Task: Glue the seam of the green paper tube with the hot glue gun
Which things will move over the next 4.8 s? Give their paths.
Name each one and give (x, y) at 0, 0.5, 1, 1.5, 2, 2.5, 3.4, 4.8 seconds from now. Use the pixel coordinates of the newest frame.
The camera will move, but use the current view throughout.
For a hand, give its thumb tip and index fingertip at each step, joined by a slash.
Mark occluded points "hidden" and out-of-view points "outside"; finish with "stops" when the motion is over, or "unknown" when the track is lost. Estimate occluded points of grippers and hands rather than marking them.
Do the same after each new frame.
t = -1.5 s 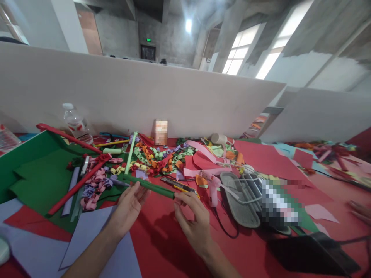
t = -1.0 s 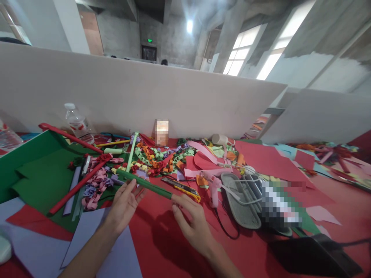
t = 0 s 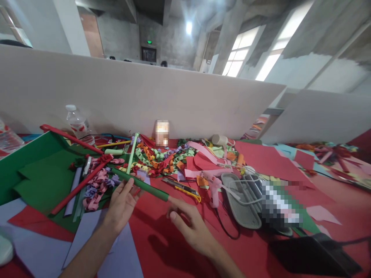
dark green paper tube: (141, 185) (138, 182) (138, 184) (138, 183) (137, 183) (136, 183) (136, 182) (146, 190)
left hand: (134, 178)/(132, 174) (132, 177)/(130, 174) (133, 178)/(131, 176) (133, 177)/(133, 173) (134, 178)/(134, 175) (133, 178)/(132, 174) (134, 179)/(132, 173) (144, 184)/(143, 176)
right hand: (172, 213)/(166, 197) (179, 204)/(165, 196) (170, 218)/(162, 202) (180, 203)/(165, 198) (167, 220)/(161, 201) (175, 206)/(159, 199) (178, 202)/(161, 199) (167, 210)/(169, 196)

